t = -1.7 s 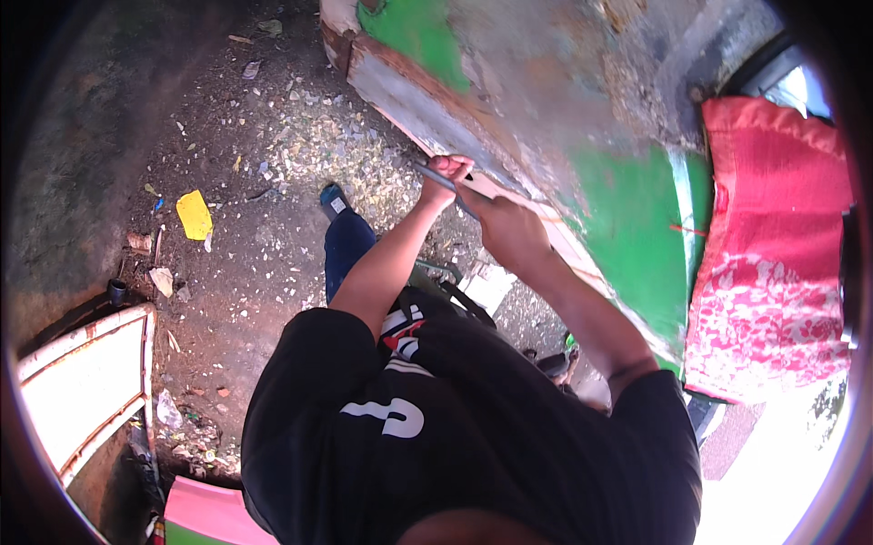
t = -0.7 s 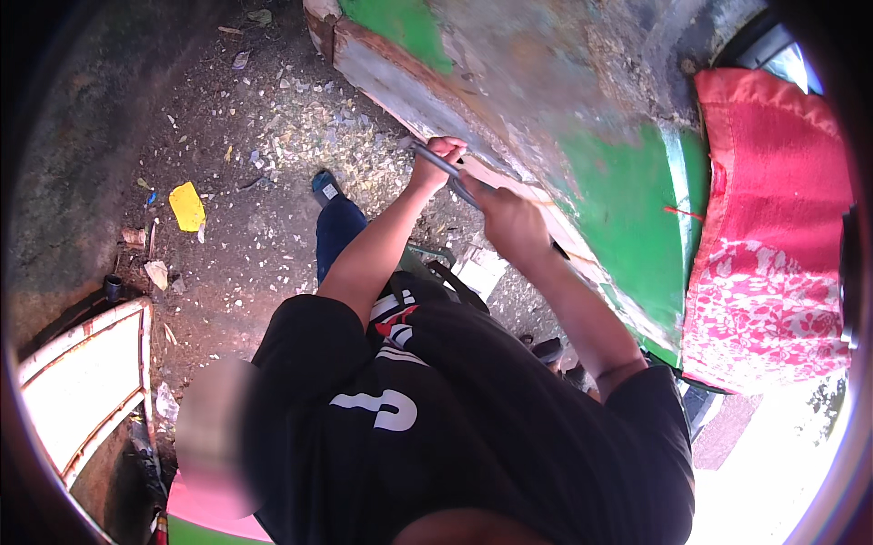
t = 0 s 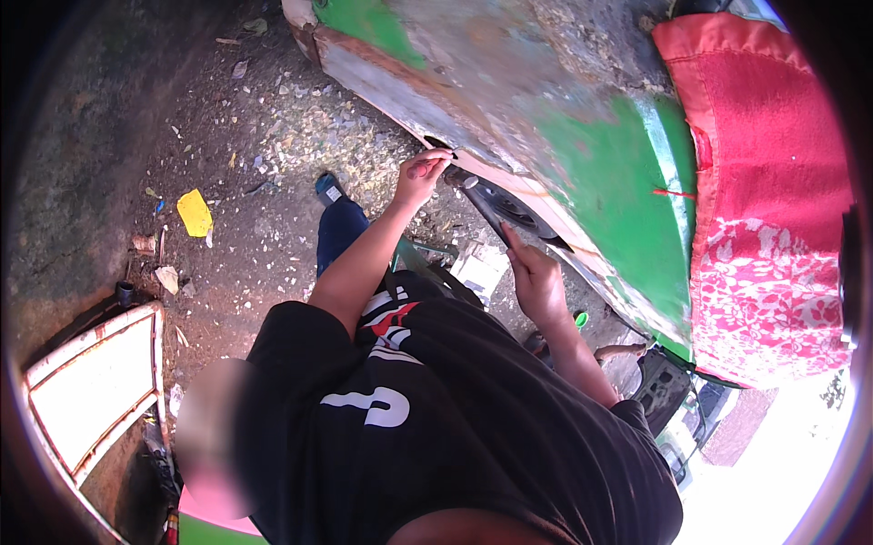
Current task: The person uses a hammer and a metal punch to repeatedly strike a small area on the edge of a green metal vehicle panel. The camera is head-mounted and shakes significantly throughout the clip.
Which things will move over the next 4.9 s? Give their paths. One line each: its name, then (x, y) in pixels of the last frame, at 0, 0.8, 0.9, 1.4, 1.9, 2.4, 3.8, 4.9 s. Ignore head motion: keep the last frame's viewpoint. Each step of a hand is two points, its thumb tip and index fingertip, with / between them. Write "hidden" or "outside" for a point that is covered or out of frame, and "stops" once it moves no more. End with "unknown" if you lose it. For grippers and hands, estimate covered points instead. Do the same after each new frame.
metal hammer with dark handle: (488, 214) (496, 228) (496, 230) (490, 226) (469, 191) (459, 198) (460, 220) (484, 229)
red-handled metal punch (screwdriver): (426, 168) (430, 164) (429, 162) (419, 149) (441, 150) (437, 163) (439, 169) (430, 162)
right hand: (511, 256)/(504, 225) (514, 269)/(512, 240) (514, 273)/(513, 244) (511, 265)/(510, 237) (491, 230)/(482, 199) (482, 239)/(474, 208) (487, 254)/(479, 227) (498, 272)/(500, 243)

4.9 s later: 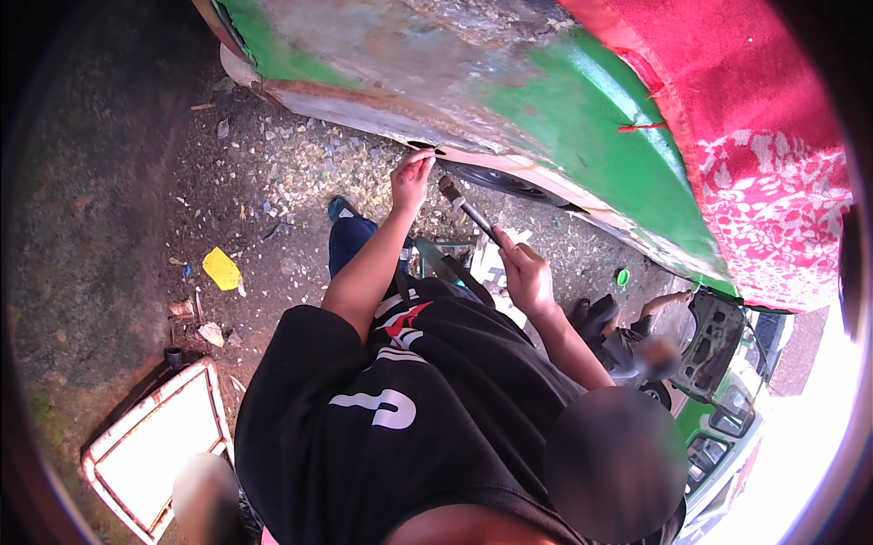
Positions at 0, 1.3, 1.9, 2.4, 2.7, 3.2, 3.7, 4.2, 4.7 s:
metal hammer with dark handle: (477, 218) (402, 181) (420, 163) (414, 176) (413, 175) (439, 184) (445, 196) (393, 172) (396, 164)
red-handled metal punch (screwdriver): (416, 166) (409, 153) (423, 149) (413, 149) (413, 149) (409, 174) (394, 157) (402, 153) (407, 152)
left hand: (433, 160)/(432, 153) (429, 145)/(430, 142) (439, 144)/(438, 141) (436, 142)/(437, 138) (434, 141)/(435, 138) (432, 163)/(433, 156) (422, 146)/(424, 142) stops
right hand: (503, 256)/(496, 228) (448, 201)/(413, 182) (455, 186)/(428, 165) (459, 198)/(432, 174) (455, 201)/(431, 177) (474, 216)/(456, 186) (477, 227)/(461, 198) (440, 194)/(412, 174) (444, 187)/(410, 168)

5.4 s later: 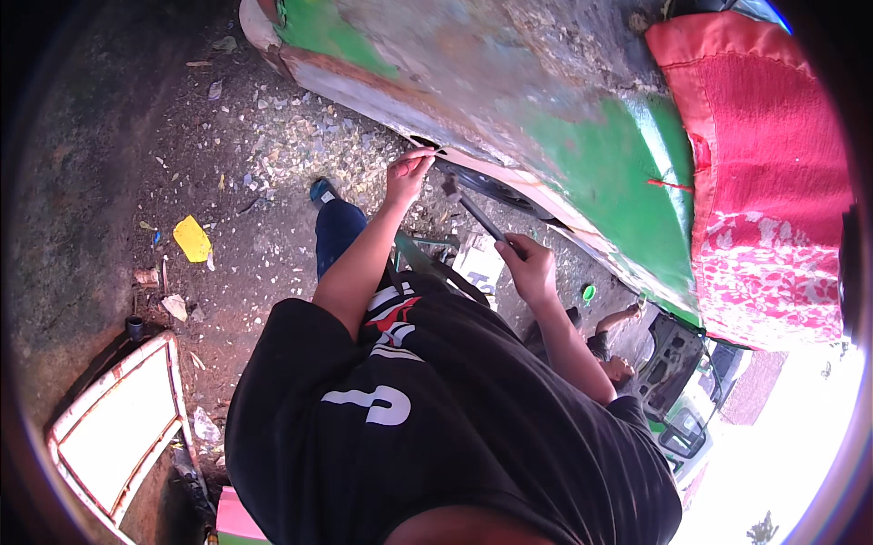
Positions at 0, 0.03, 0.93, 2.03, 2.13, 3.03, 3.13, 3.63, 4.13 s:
metal hammer with dark handle: (483, 221) (486, 223) (499, 238) (417, 175) (412, 174) (457, 205) (457, 204) (467, 215) (483, 217)
red-handled metal punch (screwdriver): (408, 166) (410, 166) (407, 158) (419, 161) (410, 158) (434, 170) stops
left hand: (431, 160)/(430, 152) (432, 159)/(432, 151) (427, 150)/(425, 145) (432, 154)/(432, 150) (427, 153)/(426, 147) (439, 170)/(446, 159) stops
right hand: (498, 245)/(503, 236) (501, 248)/(507, 240) (512, 261)/(517, 258) (460, 201)/(432, 178) (456, 206)/(431, 179) (483, 236)/(476, 211) (483, 236)/(476, 212) (490, 245)/(481, 220) (500, 249)/(499, 227)

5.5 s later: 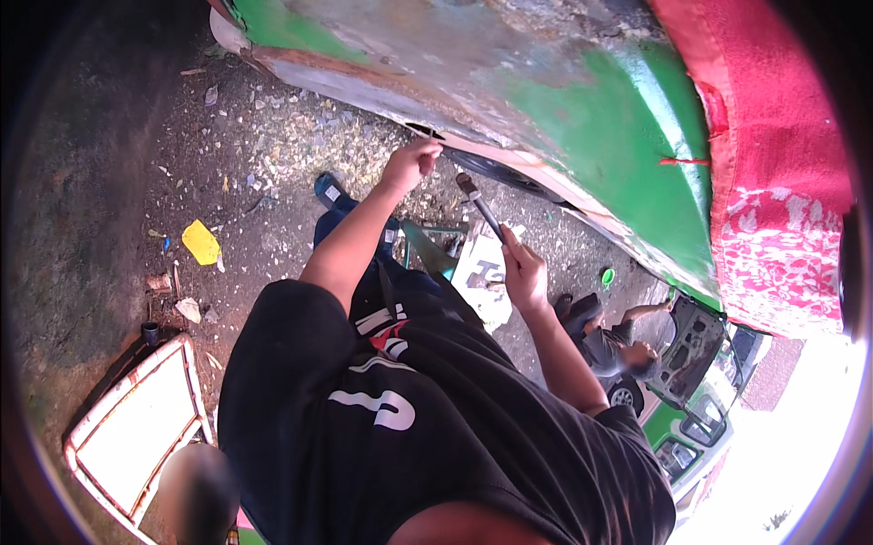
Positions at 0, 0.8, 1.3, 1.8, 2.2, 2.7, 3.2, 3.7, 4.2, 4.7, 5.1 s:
metal hammer with dark handle: (488, 217) (453, 222) (458, 220) (490, 221) (514, 227) (525, 226) (530, 226) (521, 227) (491, 235) (513, 244) (508, 245)
red-handled metal punch (screwdriver): (427, 159) (425, 166) (418, 149) (417, 173) (434, 175) (444, 180) (453, 181) (448, 179) (456, 165) (458, 174) (463, 178)
left hand: (431, 158)/(441, 149) (429, 169)/(438, 153) (424, 153)/(432, 142) (420, 172)/(436, 159) (439, 172)/(455, 161) (452, 179)/(466, 174) (466, 178)/(481, 174) (458, 178)/(473, 177) (467, 166)/(470, 172) (462, 176)/(479, 172) (475, 176)/(484, 174)
right hand: (504, 251)/(503, 226) (478, 253)/(473, 232) (482, 251)/(476, 228) (497, 251)/(501, 239) (516, 253)/(515, 251) (527, 254)/(525, 251) (530, 254)/(530, 250) (524, 254)/(525, 249) (505, 265)/(512, 249) (520, 271)/(526, 257) (517, 273)/(524, 258)

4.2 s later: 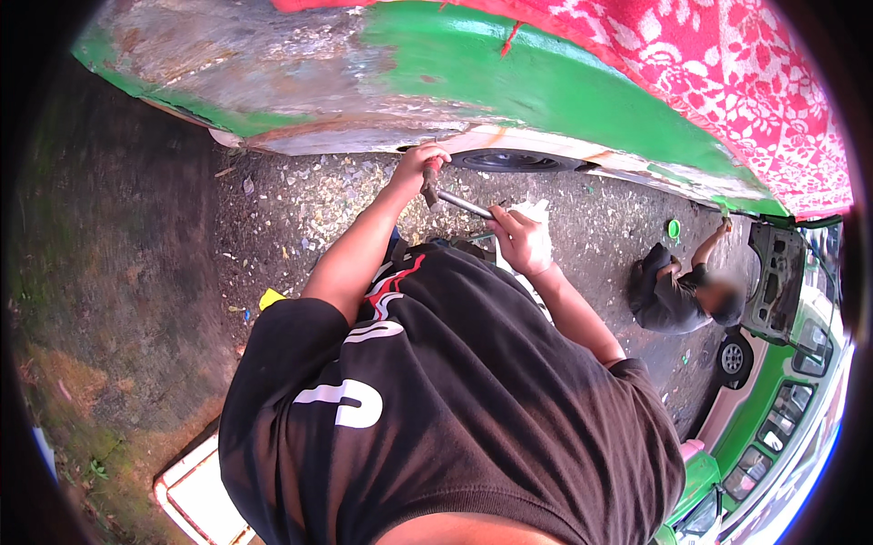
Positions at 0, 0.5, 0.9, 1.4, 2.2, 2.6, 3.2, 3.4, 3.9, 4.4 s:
metal hammer with dark handle: (468, 206) (495, 206) (489, 209) (479, 219) (498, 219) (495, 215) (481, 223) (476, 208) (497, 214) (502, 215)
red-handled metal punch (screwdriver): (434, 165) (436, 171) (441, 173) (448, 158) (434, 178) (435, 172) (440, 165) (431, 166) (438, 176) (452, 170)
left hand: (443, 162)/(449, 166) (441, 171)/(452, 162) (452, 167)/(458, 162) (453, 161)/(460, 158) (443, 177)/(451, 169) (445, 168)/(451, 164) (450, 162)/(453, 158) (441, 169)/(445, 162) (441, 175)/(453, 166) (461, 170)/(466, 163)
right hand: (493, 227)/(493, 211) (510, 229)/(514, 215) (508, 231)/(511, 216) (499, 236)/(502, 220) (513, 243)/(516, 230) (511, 239)/(515, 227) (495, 237)/(498, 219) (495, 228)/(498, 211) (511, 236)/(514, 224) (514, 240)/(517, 229)

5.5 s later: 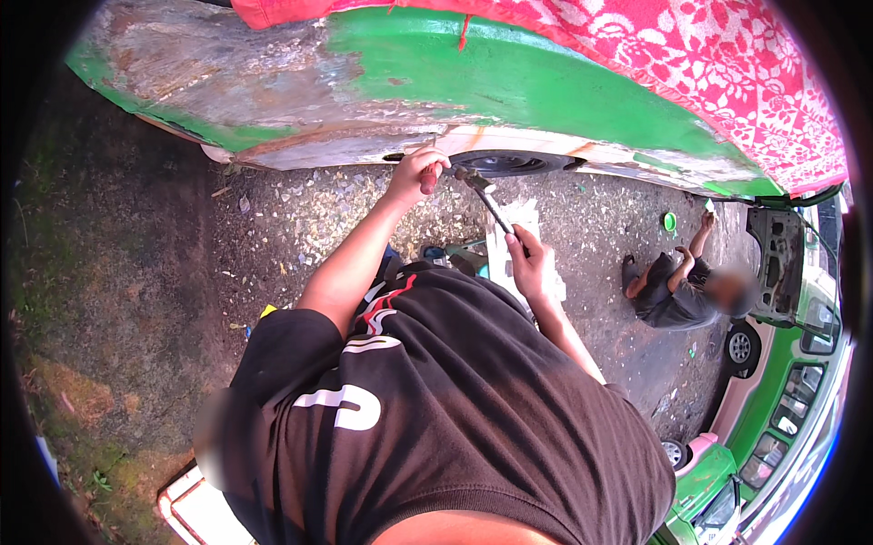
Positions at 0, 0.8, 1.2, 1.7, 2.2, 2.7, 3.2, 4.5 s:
metal hammer with dark handle: (495, 210) (494, 211) (495, 229) (484, 229) (494, 225) (500, 198) (515, 153) (501, 162)
red-handled metal punch (screwdriver): (430, 174) (444, 170) (445, 175) (446, 164) (435, 168) (427, 128) (412, 132) (418, 139)
left hand: (439, 169)/(444, 165) (452, 167)/(458, 160) (453, 177)/(457, 169) (450, 163)/(457, 160) (445, 160)/(450, 160) (444, 131)/(451, 131) (431, 132)/(437, 134) (439, 137)/(439, 130)
right hand: (508, 236)/(512, 228) (505, 234)/(511, 225) (508, 250)/(511, 233) (499, 249)/(503, 236) (503, 246)/(507, 235) (508, 223)/(512, 210) (529, 194)/(530, 165) (520, 203)/(520, 174)

